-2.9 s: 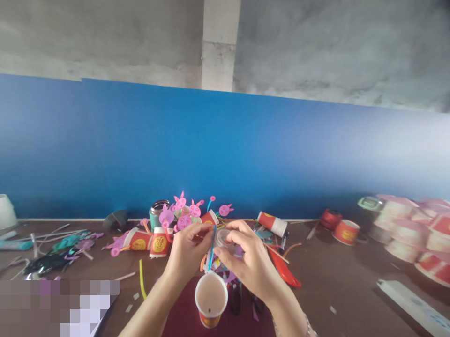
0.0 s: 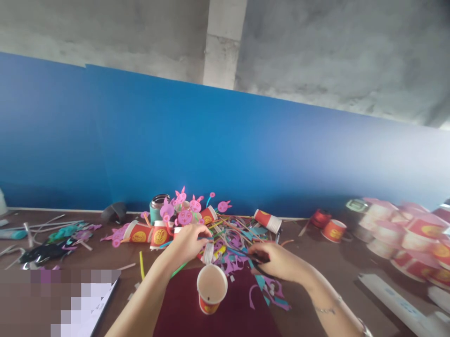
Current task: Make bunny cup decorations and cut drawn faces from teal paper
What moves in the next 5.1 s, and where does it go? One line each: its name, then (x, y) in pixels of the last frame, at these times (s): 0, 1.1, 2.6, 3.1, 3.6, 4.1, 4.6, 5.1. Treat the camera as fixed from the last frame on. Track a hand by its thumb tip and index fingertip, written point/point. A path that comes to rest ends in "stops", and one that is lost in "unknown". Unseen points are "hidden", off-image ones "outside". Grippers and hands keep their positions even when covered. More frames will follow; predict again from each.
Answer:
blue and orange straw bundle: (206, 236) (205, 224) (206, 252) (226, 227) (227, 225) (232, 225) (223, 233) (209, 224)
black-handled scissors: (252, 255) (233, 250) (236, 264) stops
left hand: (208, 240)/(212, 240) (209, 225)/(209, 224) (216, 217)/(222, 242) (227, 237)/(224, 248) (225, 241)/(221, 243) (221, 236)/(224, 235) (228, 240)/(223, 238) (216, 228)/(212, 226)
right hand: (255, 270)/(249, 259) (232, 258)/(230, 251) (213, 227)/(211, 229) (233, 217)/(234, 214) (232, 219)/(235, 210) (234, 220)/(237, 205) (227, 224)/(225, 215) (238, 274)/(229, 256)

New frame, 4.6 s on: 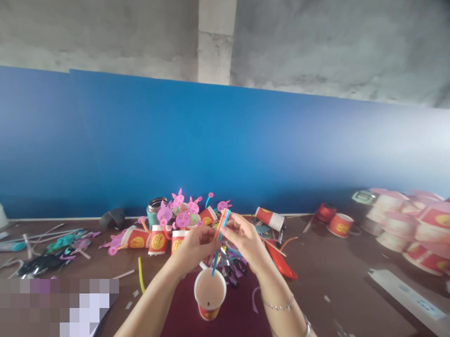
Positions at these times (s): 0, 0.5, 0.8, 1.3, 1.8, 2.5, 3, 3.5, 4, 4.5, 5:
blue and orange straw bundle: (220, 236) (205, 227) (201, 226) (203, 225) (213, 234) (212, 231) (208, 227) (201, 223) (211, 229) (229, 234) (227, 244)
black-handled scissors: (234, 268) (234, 268) (236, 258) (244, 270) (236, 266) (236, 267) (226, 262) (228, 256) (232, 266) (233, 274) (233, 274)
left hand: (225, 243)/(221, 241) (213, 230)/(209, 229) (209, 229)/(207, 227) (210, 230)/(205, 234) (217, 240)/(213, 242) (216, 239)/(212, 240) (213, 235)/(207, 237) (208, 228)/(204, 229) (218, 232)/(213, 237) (227, 247)/(223, 237) (225, 239)/(223, 240)
right hand: (224, 226)/(223, 216) (240, 276)/(231, 258) (249, 269)/(237, 257) (248, 281)/(235, 264) (239, 275)/(227, 266) (241, 275)/(231, 276) (227, 270)/(218, 262) (233, 261)/(223, 252) (240, 274)/(235, 261) (230, 229)/(227, 235) (228, 232)/(226, 239)

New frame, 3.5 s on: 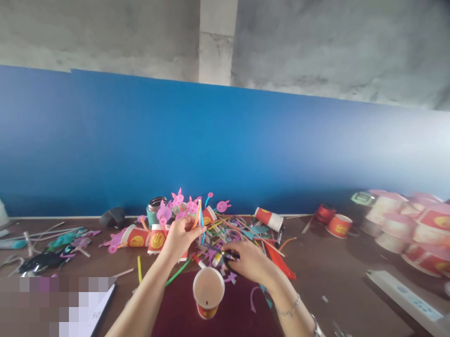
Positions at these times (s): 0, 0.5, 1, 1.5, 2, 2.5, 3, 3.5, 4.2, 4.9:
blue and orange straw bundle: (200, 222) (209, 228) (228, 234) (225, 243) (222, 243) (218, 240) (224, 241) (225, 236) (223, 243) (231, 239)
black-handled scissors: (226, 255) (231, 265) (231, 272) stops
left hand: (207, 227)/(203, 228) (216, 231)/(212, 236) (225, 247)/(222, 236) (224, 238)/(222, 239) (224, 233)/(227, 237) (221, 230)/(218, 242) (230, 240)/(228, 252) (234, 237)/(232, 250) (239, 251)/(236, 263) (241, 246)/(235, 256)
right hand: (232, 260)/(221, 251) (238, 273)/(234, 261) (229, 228)/(226, 234) (226, 231)/(224, 238) (219, 242)/(215, 249) (227, 246)/(230, 242) (229, 233)/(237, 218) (231, 232)/(236, 216) (223, 238)/(221, 246) (228, 231)/(225, 239)

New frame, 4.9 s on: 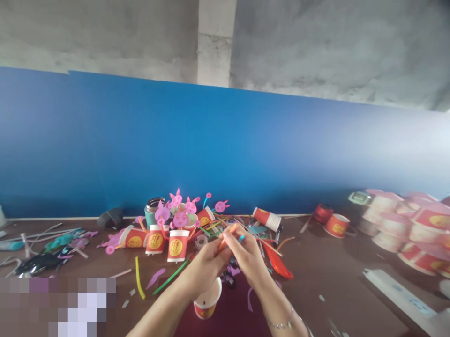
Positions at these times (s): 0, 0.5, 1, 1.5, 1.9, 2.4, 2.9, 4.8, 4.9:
red and white paper cup: (207, 301) (207, 301) (207, 288) (204, 289) (201, 287) (194, 285) (195, 287) (186, 270) (184, 271)
blue and orange straw bundle: (228, 239) (232, 248) (216, 270) (212, 270) (208, 276) (202, 278) (197, 278) (184, 295) (182, 301)
left hand: (238, 246)/(232, 255) (214, 264)/(212, 234) (210, 304)/(203, 270) (205, 308)/(201, 268) (205, 304)/(201, 268) (204, 299)/(199, 266) (207, 302)/(200, 269) (199, 281)/(187, 257) (199, 282)/(186, 254)
right hand: (225, 231)/(222, 239) (232, 235)/(230, 244) (210, 269)/(207, 274) (205, 274)/(197, 276) (201, 281)/(192, 285) (201, 283)/(194, 285) (203, 283)/(199, 283) (183, 306)/(179, 307) (194, 277)/(189, 276)

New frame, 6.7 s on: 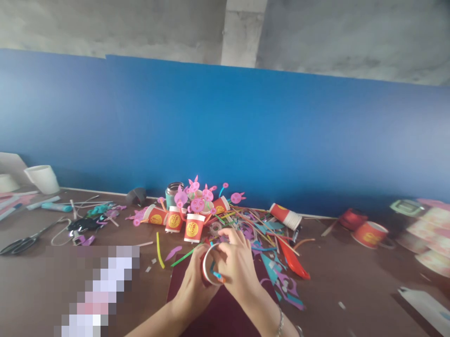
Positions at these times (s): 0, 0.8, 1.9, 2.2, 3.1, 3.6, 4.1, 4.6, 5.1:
red and white paper cup: (211, 266) (207, 258) (215, 269) (217, 259) (220, 263) (209, 252) (203, 249) (204, 244) (207, 237)
blue and orange straw bundle: (216, 272) (204, 244) (223, 250) (222, 241) (224, 247) (211, 230) (205, 228) (208, 223) (212, 218)
left hand: (217, 274)/(212, 249) (213, 264)/(207, 240) (215, 278)/(220, 252) (208, 254)/(208, 244) (220, 273)/(218, 249) (210, 252)/(205, 244) (203, 247)/(196, 243) (205, 243)/(195, 241) (204, 252)/(197, 246)
right hand: (218, 251)/(214, 260) (223, 234)/(221, 242) (215, 250)/(214, 248) (214, 262)/(212, 245) (222, 235)/(219, 246) (243, 222)/(238, 224) (246, 249)/(241, 247) (257, 254)/(248, 247) (260, 257)/(251, 245)

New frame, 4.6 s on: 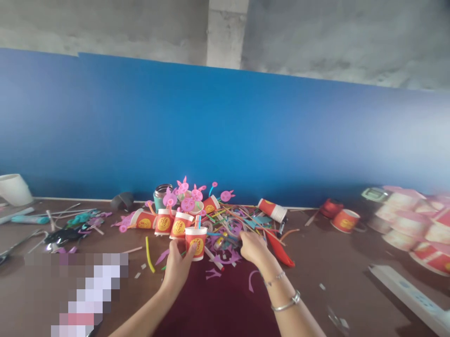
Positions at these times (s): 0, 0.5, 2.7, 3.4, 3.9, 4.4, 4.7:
teal paper sheet: hidden hidden (252, 235) (231, 336) (229, 312) (225, 303) (225, 303)
white marker pen: (214, 259) (214, 259) (214, 259) (214, 259) (214, 259) (214, 257) (231, 246)
left hand: (196, 243)/(186, 242) (195, 251)/(188, 246) (196, 299)/(208, 268) (186, 334)/(198, 321) (204, 323)/(216, 290) (212, 332)/(222, 292) (185, 317)/(193, 271)

